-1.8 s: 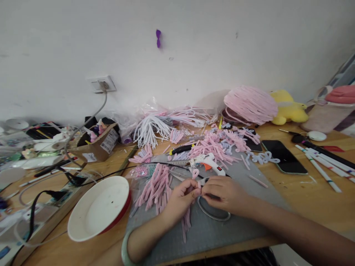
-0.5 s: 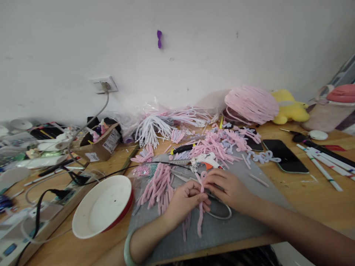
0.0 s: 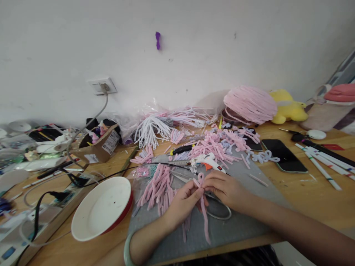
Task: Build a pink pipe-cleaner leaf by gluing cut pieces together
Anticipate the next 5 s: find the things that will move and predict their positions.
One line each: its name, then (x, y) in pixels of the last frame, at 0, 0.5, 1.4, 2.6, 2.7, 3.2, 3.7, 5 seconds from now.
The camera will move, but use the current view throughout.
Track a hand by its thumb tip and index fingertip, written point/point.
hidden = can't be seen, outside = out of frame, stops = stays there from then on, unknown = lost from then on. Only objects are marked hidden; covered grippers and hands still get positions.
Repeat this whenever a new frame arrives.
long pink pipe-cleaner stem with looped tip: (202, 199) (198, 194) (200, 196) (200, 186) (200, 186) (200, 188) (192, 180) (182, 173)
white hot glue gun with orange trigger: (208, 161) (208, 161) (208, 161) (208, 161) (208, 161) (208, 161) (208, 160) (219, 150)
left hand: (206, 187)/(204, 193) (203, 184)/(201, 190) (205, 188)/(201, 192) (201, 185)/(201, 184) (201, 185)/(201, 184) (202, 185)/(199, 188) (193, 180)/(191, 184) (183, 175)/(182, 177)
right hand: (207, 187)/(201, 190) (204, 186)/(203, 183) (204, 185)/(203, 185) (206, 179)/(209, 184) (206, 179)/(209, 184) (206, 177)/(208, 183) (214, 164)/(218, 167) (216, 163)/(223, 160)

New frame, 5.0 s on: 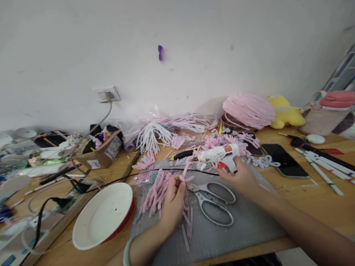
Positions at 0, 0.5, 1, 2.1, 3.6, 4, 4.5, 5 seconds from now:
long pink pipe-cleaner stem with looped tip: (184, 178) (184, 178) (184, 178) (190, 184) (200, 186) (202, 187) (204, 189) (205, 190)
white hot glue gun with orange trigger: (219, 155) (216, 162) (216, 162) (211, 167) stops
left hand: (185, 180)/(184, 182) (185, 180)/(184, 182) (185, 180)/(184, 183) (192, 187)/(190, 190) (201, 191)/(197, 195) (206, 195)/(200, 200) (210, 201)/(204, 204) (210, 202)/(204, 205)
right hand: (217, 168)/(223, 165) (217, 172)/(218, 167) (219, 172)/(219, 168) (206, 188)/(202, 185) (211, 179)/(216, 185) stops

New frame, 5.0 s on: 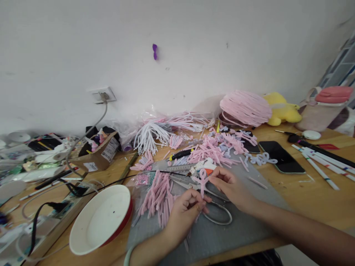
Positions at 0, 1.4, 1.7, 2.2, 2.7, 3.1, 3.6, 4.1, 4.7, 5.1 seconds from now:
long pink pipe-cleaner stem with looped tip: (202, 189) (183, 180) (185, 181) (191, 186) (193, 187) (196, 189) (196, 187) (186, 185) (177, 181) (178, 182)
white hot glue gun with orange trigger: (206, 166) (206, 166) (206, 166) (206, 166) (206, 166) (206, 166) (206, 166) (207, 166) (213, 152) (213, 164)
short pink pipe-cleaner piece: hidden (190, 221) (198, 193) (194, 188) (195, 190) (198, 193) (199, 191) (190, 187) (182, 181) (183, 183)
left hand: (208, 201)/(202, 204) (186, 183)/(184, 184) (189, 184)/(191, 183) (198, 190)/(198, 194) (199, 191)/(199, 198) (204, 195)/(201, 204) (203, 194)/(201, 198) (190, 186)/(188, 191) (180, 181)/(180, 187) (179, 181)/(179, 187)
right hand: (209, 177)/(214, 183) (195, 225)/(196, 223) (202, 199)/(200, 203) (199, 197)/(199, 199) (204, 199)/(204, 203) (208, 199)/(207, 207) (205, 196)/(202, 196) (215, 164)/(215, 160) (215, 168)/(216, 166) (210, 176)/(213, 176)

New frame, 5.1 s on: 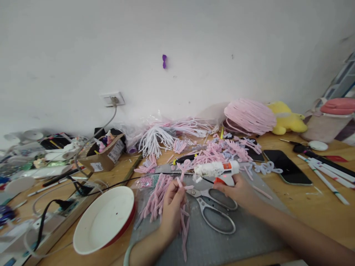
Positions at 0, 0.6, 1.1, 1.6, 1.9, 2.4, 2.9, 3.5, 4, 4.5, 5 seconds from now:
long pink pipe-cleaner stem with looped tip: (182, 186) (183, 188) (182, 188) (183, 188) (189, 189) (197, 192) stops
white hot glue gun with orange trigger: (217, 170) (214, 178) (214, 177) (210, 171) stops
short pink pipe-cleaner piece: (187, 188) (189, 191) (189, 190) (189, 190) (192, 194) (202, 192) (202, 186) (203, 187) (203, 190) stops
left hand: (183, 186)/(183, 192) (186, 188)/(185, 193) (184, 187)/(184, 193) (187, 188)/(186, 192) (193, 193)/(192, 198) (196, 195)/(198, 202) (199, 194)/(197, 195) (199, 195)/(197, 190) (198, 196)/(197, 190) (197, 198)/(201, 191) (200, 196)/(197, 189)
right hand: (213, 182)/(217, 183) (216, 187)/(216, 189) (216, 187)/(216, 188) (213, 177)/(215, 177) (210, 196)/(207, 189) (210, 194)/(209, 198) (211, 188)/(208, 190) (211, 189)/(209, 191) (213, 181)/(214, 185) (211, 186)/(213, 192) (215, 186)/(227, 200)

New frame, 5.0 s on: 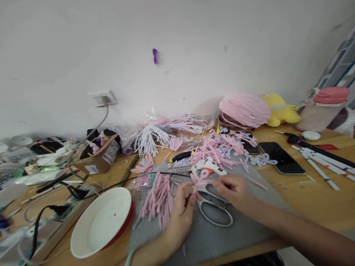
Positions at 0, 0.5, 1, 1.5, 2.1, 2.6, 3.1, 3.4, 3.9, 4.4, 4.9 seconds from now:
long pink pipe-cleaner stem with looped tip: (196, 189) (200, 193) (198, 196) (198, 195) (197, 195) (197, 195) (196, 194) (196, 194) (198, 195) (198, 195) (200, 198)
short pink pipe-cleaner piece: (201, 187) (201, 190) (198, 193) (198, 191) (197, 191) (197, 191) (196, 190) (196, 191) (197, 192) (197, 192) (199, 188)
left hand: (196, 193)/(193, 185) (205, 197)/(197, 195) (199, 195)/(197, 197) (198, 193)/(197, 197) (198, 192)/(195, 198) (196, 191)/(195, 197) (196, 190)/(193, 199) (194, 190)/(193, 199) (196, 192)/(195, 201) (195, 190)/(195, 199) (197, 190)/(197, 195)
right hand: (211, 182)/(223, 194) (203, 187)/(206, 190) (201, 191)/(208, 194) (200, 189)/(208, 195) (200, 189)/(208, 196) (201, 191)/(207, 198) (200, 192)/(207, 197) (200, 195)/(203, 195) (203, 189)/(205, 193) (203, 191)/(205, 194) (204, 184)/(208, 186)

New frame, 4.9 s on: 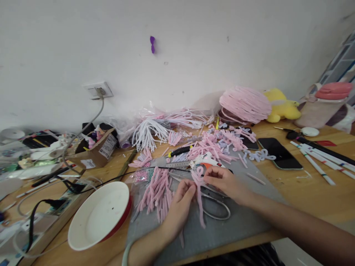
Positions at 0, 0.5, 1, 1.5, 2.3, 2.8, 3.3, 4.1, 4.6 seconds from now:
long pink pipe-cleaner stem with looped tip: (199, 192) (202, 199) (199, 186) (198, 183) (202, 189) (201, 189) (200, 189) (192, 188) (193, 200)
short pink pipe-cleaner piece: (198, 183) (199, 190) (197, 185) (194, 185) (199, 192) (198, 192) (198, 192) (180, 187) (182, 195)
left hand: (196, 184)/(196, 189) (195, 187)/(196, 183) (191, 179)/(190, 182) (191, 179)/(187, 177) (200, 189)/(198, 191) (201, 190)/(199, 192) (198, 188)/(195, 190) (177, 181)/(172, 184) (178, 188)/(175, 193)
right hand: (203, 178)/(207, 181) (202, 184)/(202, 185) (200, 191)/(207, 196) (203, 185)/(202, 188) (202, 187)/(208, 192) (201, 189)/(208, 195) (203, 188)/(199, 186) (206, 188)/(208, 195) (208, 177)/(210, 168)

